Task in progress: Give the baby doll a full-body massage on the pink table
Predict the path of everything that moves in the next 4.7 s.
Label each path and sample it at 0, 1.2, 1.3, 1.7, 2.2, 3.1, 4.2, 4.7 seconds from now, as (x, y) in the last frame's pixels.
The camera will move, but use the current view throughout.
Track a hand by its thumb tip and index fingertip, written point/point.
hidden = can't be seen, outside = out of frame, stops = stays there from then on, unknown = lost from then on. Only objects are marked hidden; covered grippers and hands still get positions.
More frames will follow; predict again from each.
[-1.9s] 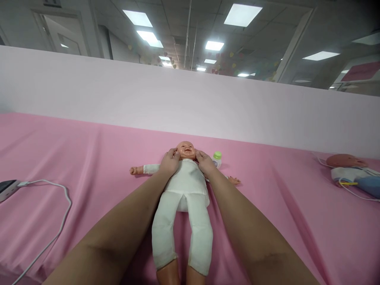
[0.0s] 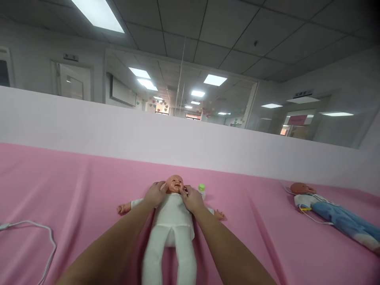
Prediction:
right hand: (182, 190)/(183, 189) (200, 196)/(199, 183) (200, 196)/(199, 184) (192, 193)/(189, 192) (159, 225)/(159, 205) (145, 258)/(150, 212) (165, 242)/(171, 206) (179, 210)/(177, 198)

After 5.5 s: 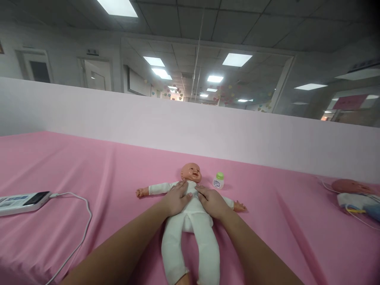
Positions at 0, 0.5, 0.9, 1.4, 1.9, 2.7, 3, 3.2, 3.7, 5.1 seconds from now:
left hand: (192, 194)/(187, 183) (185, 192)/(185, 183) (187, 197)/(184, 187) (197, 197)/(199, 187) (186, 188)/(183, 180) (186, 193)/(185, 185) (201, 208)/(210, 208) (195, 195)/(200, 193) unknown
right hand: (199, 195)/(194, 187) (192, 212)/(184, 202) (200, 195)/(197, 186) (201, 195)/(197, 185) (198, 216)/(188, 215) (204, 190)/(201, 185) (205, 189)/(200, 185) (203, 191)/(199, 185) (201, 198)/(200, 188) (216, 198)/(218, 194)

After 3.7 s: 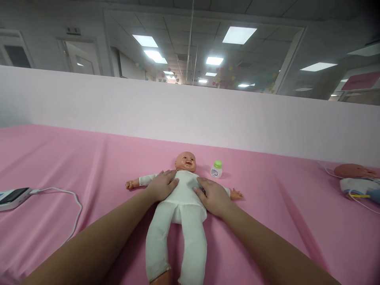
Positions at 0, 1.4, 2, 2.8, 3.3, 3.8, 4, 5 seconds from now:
baby doll in white outfit: (181, 201) (181, 198) (186, 195) (187, 195) (185, 195) (185, 195) (185, 194) (181, 197)
right hand: (195, 190)/(195, 179) (212, 188)/(214, 184) (221, 185)/(222, 183) (232, 190)/(234, 188) (234, 183)/(233, 182) (237, 188)/(236, 181) (236, 186)/(235, 181) unknown

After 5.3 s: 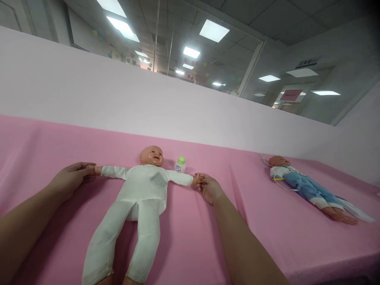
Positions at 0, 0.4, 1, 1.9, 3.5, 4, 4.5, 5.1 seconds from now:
right hand: (200, 182)/(197, 175) (199, 181)/(197, 175) (200, 182)/(199, 175) (206, 183)/(201, 175) (196, 176)/(196, 179) (194, 182)/(196, 181) (195, 182)/(195, 179) (194, 180)/(195, 182)

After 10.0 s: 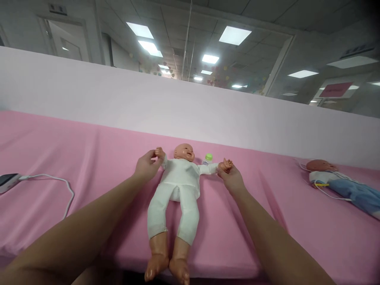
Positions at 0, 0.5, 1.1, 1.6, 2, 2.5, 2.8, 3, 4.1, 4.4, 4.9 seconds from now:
left hand: (163, 158)/(162, 155) (170, 173)/(179, 171) (149, 157)/(148, 156) (171, 170)/(176, 166) (170, 169)/(175, 163) (153, 158)/(152, 159) (163, 159)/(160, 154) (170, 171)/(175, 164) (156, 157)/(155, 156) (165, 172)/(172, 164) (165, 169)/(170, 162)
right hand: (216, 169)/(220, 163) (198, 185)/(185, 175) (220, 170)/(220, 168) (204, 177)/(202, 165) (199, 183)/(189, 173) (215, 170)/(215, 167) (210, 167)/(214, 161) (195, 176)/(192, 167) (212, 163)/(212, 161) (197, 177)/(194, 167) (198, 174)/(196, 164)

